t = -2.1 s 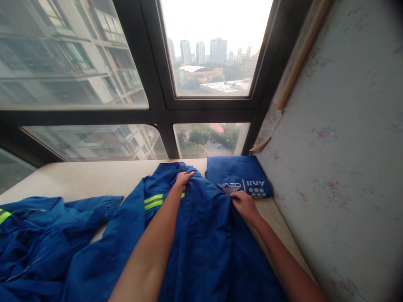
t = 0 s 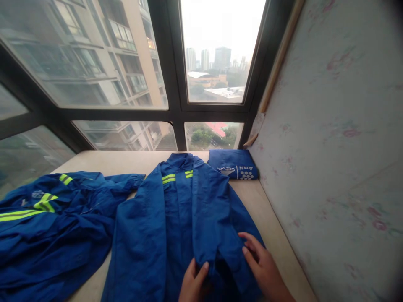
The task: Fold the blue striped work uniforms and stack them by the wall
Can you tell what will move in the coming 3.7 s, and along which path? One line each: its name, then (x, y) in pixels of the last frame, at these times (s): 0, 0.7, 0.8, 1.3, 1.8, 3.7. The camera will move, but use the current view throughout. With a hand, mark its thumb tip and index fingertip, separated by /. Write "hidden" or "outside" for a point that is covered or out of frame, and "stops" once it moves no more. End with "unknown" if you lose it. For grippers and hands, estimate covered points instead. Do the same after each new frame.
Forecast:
blue work jacket with neon stripes: (181, 231) (187, 229) (187, 230) (185, 228) (185, 228) (183, 210)
left hand: (209, 261)/(209, 254) (246, 291)/(235, 270) (248, 296)/(236, 280) (164, 254)/(165, 243) (140, 248)/(139, 233) (167, 160)/(164, 161)
right hand: (243, 251)/(238, 239) (268, 264)/(263, 254) (269, 267)/(264, 257) (224, 251)/(215, 238) (214, 248)/(209, 231) (208, 205)/(206, 203)

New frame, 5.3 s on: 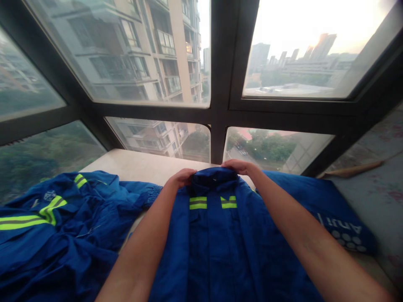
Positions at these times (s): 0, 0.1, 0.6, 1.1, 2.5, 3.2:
left hand: (197, 172)/(197, 171) (196, 170)/(198, 169) (199, 170)/(199, 171) (198, 171)/(199, 171) (211, 212)/(213, 203) outside
right hand: (222, 167)/(222, 168) (223, 162)/(220, 161) (231, 174)/(229, 174) (230, 175)/(227, 173) (234, 204)/(227, 198) outside

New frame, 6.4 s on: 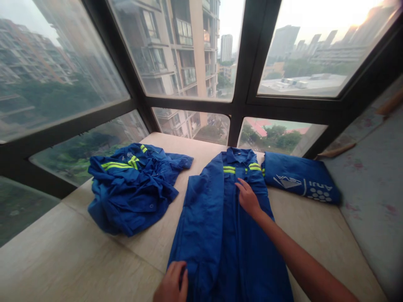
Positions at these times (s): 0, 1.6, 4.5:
blue work jacket with neon stripes: (232, 226) (231, 225) (236, 217)
right hand: (241, 195)/(234, 186) (201, 179)/(195, 179) (242, 169)/(243, 162)

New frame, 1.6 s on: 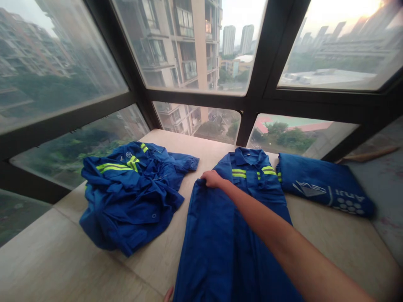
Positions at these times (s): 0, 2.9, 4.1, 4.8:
blue work jacket with neon stripes: (239, 231) (248, 225) stops
right hand: (209, 183)/(203, 183) (254, 172)/(255, 164) outside outside

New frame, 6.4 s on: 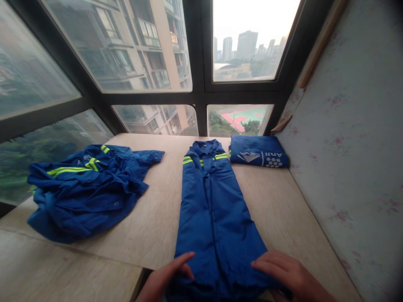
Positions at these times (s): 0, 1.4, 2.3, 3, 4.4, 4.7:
blue work jacket with neon stripes: (215, 214) (211, 180) (211, 180) (211, 180) (217, 210) (212, 189)
left hand: (182, 287)/(188, 246) (178, 185)/(177, 186) (181, 212)/(181, 198) (201, 205)/(201, 190) (184, 224)/(195, 215) (178, 196)/(181, 195)
right hand: (271, 279)/(250, 265) (205, 184)/(200, 176) (209, 184)/(205, 176) (222, 194)/(217, 182) (246, 210)/(237, 210) (245, 180)/(238, 178)

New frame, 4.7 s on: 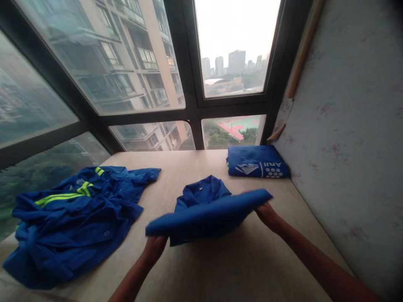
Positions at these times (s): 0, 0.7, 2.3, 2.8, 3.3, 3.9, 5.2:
blue work jacket with neon stripes: (208, 214) (204, 210) (219, 246) (229, 237) (255, 152) (258, 157) (258, 157)
right hand: (246, 197)/(238, 195) (231, 196)/(230, 190) (263, 253)/(262, 246) (270, 240)/(268, 230) (285, 150)/(288, 146) (272, 171)/(276, 163) (232, 207)/(232, 211)

